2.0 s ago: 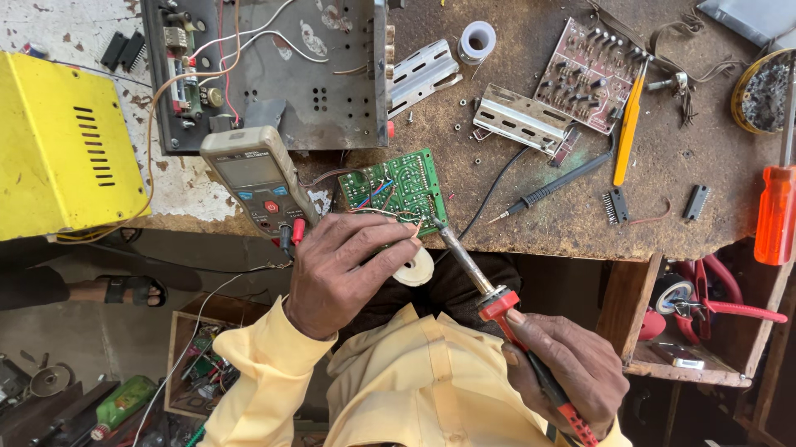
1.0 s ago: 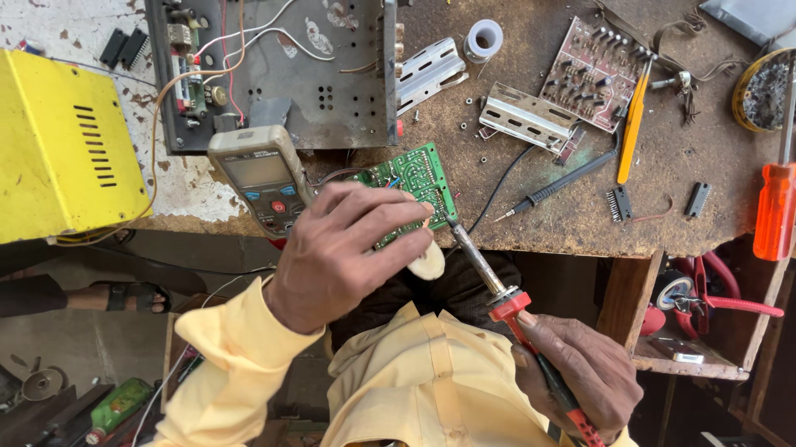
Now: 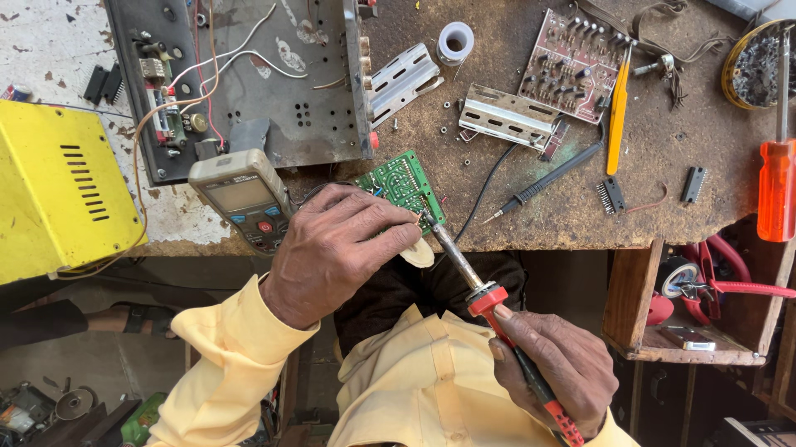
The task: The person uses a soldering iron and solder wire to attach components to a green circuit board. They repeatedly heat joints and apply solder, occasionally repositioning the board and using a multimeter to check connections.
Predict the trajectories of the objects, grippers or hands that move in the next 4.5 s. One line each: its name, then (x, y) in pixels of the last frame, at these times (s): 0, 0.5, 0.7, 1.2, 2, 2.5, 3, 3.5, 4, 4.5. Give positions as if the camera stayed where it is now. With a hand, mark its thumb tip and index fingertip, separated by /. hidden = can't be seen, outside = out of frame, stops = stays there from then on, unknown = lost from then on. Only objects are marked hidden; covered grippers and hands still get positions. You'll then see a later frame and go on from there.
red and black soldering iron: (488, 299) (483, 294) (478, 294) (484, 297) (478, 292) (555, 257) (511, 264) (507, 250) stops
green circuit board: (399, 194) (399, 191) (399, 189) (400, 192) (399, 191) (374, 205) (366, 212) stops
flat white spool of soldering wire: (417, 252) (419, 247) (419, 246) (413, 245) (407, 243) (430, 266) stops
left hand: (394, 245)/(409, 229) (396, 241)/(410, 227) (396, 241)/(410, 227) (396, 238)/(404, 225) (394, 245)/(402, 224) (423, 248)/(427, 248) (415, 241)/(416, 255) (420, 248)/(416, 249) (423, 254)/(418, 247) (422, 255)/(418, 248)
right hand: (495, 332)/(505, 308) (493, 325)/(503, 299) (486, 326)/(493, 297) (493, 329)/(499, 301) (489, 329)/(497, 304) (579, 288)/(594, 259) (540, 296)/(543, 262) (546, 293)/(528, 255) (567, 292)/(537, 251) (561, 290)/(534, 249)

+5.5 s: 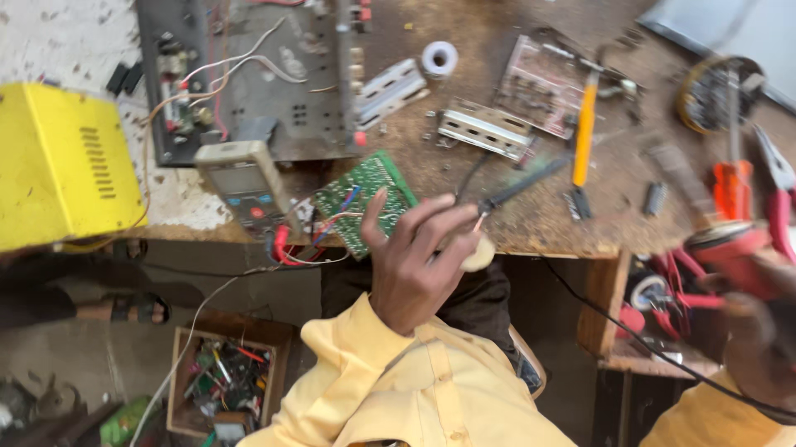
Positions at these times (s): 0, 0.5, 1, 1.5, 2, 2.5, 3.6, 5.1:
red and black soldering iron: (729, 246) outside hidden hidden hidden hidden outside outside
green circuit board: (366, 202) (446, 220) (381, 214) (410, 243) (397, 230) (400, 232) (405, 224) (407, 217)
flat white spool of soldering wire: (474, 252) (550, 158) stops
left hand: (461, 238)/(467, 239) (483, 250)/(489, 179) (400, 251)/(412, 208) (389, 232)/(402, 205) (410, 241)/(412, 190) (411, 237)/(417, 188) (399, 219)/(394, 183) (408, 220)/(409, 185)
right hand: (712, 290)/(734, 256) outside outside (442, 238)/(445, 197) (425, 224)/(427, 191) (420, 228)/(426, 197) (441, 232)/(434, 207) (427, 232)/(440, 210)

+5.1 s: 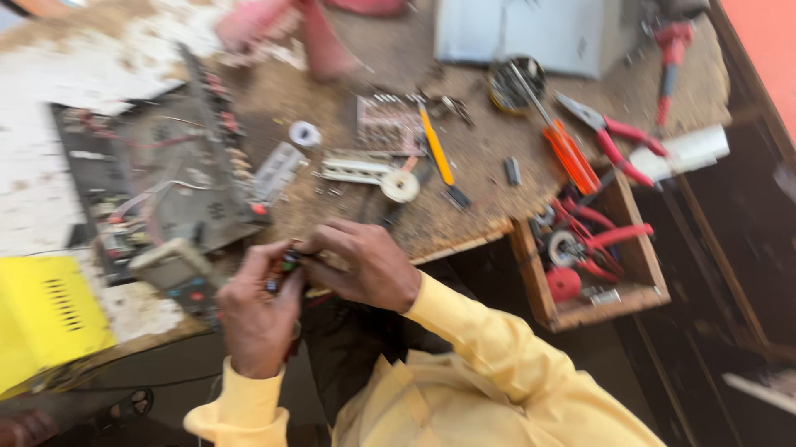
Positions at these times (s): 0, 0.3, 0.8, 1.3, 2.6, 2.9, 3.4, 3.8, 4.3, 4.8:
black IC chip: (512, 171) (512, 171) (512, 171) (512, 171) (512, 171) (512, 171) (498, 156) (492, 141) (311, 243) (308, 246)
silver-backed IC chip: hidden hidden hidden (316, 253) (393, 162) stops
left hand: (300, 270)/(288, 244) (299, 264)/(284, 236) (285, 271)/(283, 242) (281, 278)/(278, 247) (289, 267)/(286, 227) (291, 265)/(289, 225) (291, 271)/(282, 227) (304, 263)/(284, 230) (299, 272)/(283, 242) (296, 273)/(280, 242)
right hand: (308, 271)/(308, 250) (301, 267)/(294, 244) (306, 267)/(301, 245) (324, 266)/(316, 248) (433, 317)/(420, 303) (468, 214)/(465, 189) (487, 168)/(496, 148) (491, 158)/(493, 126) (328, 247)/(320, 229) (325, 251)/(315, 234)

